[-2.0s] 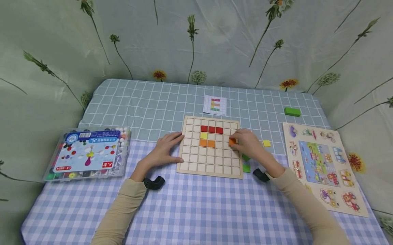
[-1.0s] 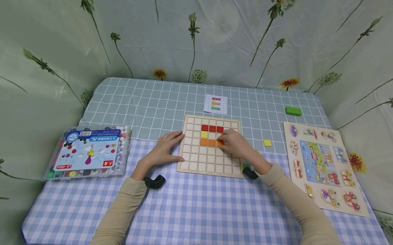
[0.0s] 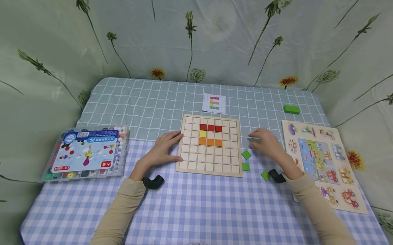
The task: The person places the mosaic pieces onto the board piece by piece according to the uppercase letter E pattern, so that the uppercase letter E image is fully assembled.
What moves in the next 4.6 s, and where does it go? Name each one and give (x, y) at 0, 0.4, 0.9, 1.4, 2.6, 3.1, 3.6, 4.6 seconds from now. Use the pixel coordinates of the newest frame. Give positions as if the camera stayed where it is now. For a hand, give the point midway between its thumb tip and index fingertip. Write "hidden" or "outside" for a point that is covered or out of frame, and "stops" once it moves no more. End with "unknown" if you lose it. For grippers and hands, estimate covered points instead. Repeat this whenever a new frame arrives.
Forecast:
yellow square tile: (266, 141) (266, 141) (265, 143) (257, 142) (214, 147) (205, 148) stops
right hand: (248, 140) (260, 138) (264, 143) (255, 142) (212, 148) (202, 150) (199, 150) (217, 148)

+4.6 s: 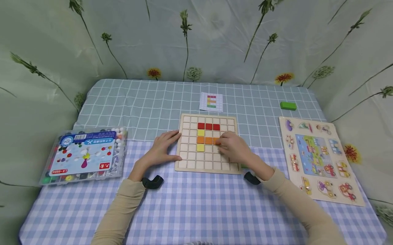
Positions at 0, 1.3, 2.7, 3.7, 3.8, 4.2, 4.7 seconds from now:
green square tile: hidden (246, 153) (211, 155) (200, 156) stops
right hand: (215, 146) (244, 154) (208, 157) (198, 157) (197, 158) (206, 155) (228, 154)

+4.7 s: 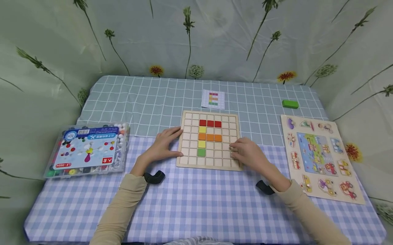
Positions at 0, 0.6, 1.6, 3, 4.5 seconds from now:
green square tile: (246, 161) (246, 161) (246, 159) (216, 152) (210, 152)
right hand: (229, 151) (242, 154) (244, 161) (212, 154) (229, 153)

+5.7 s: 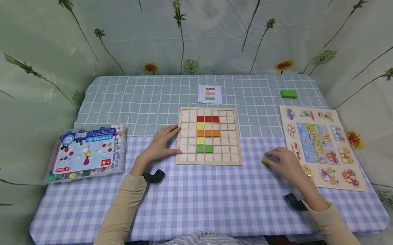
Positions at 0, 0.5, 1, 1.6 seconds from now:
green square tile: (264, 162) (264, 161) (255, 157) (234, 152)
right hand: (264, 159) (262, 163) (253, 157) (232, 153)

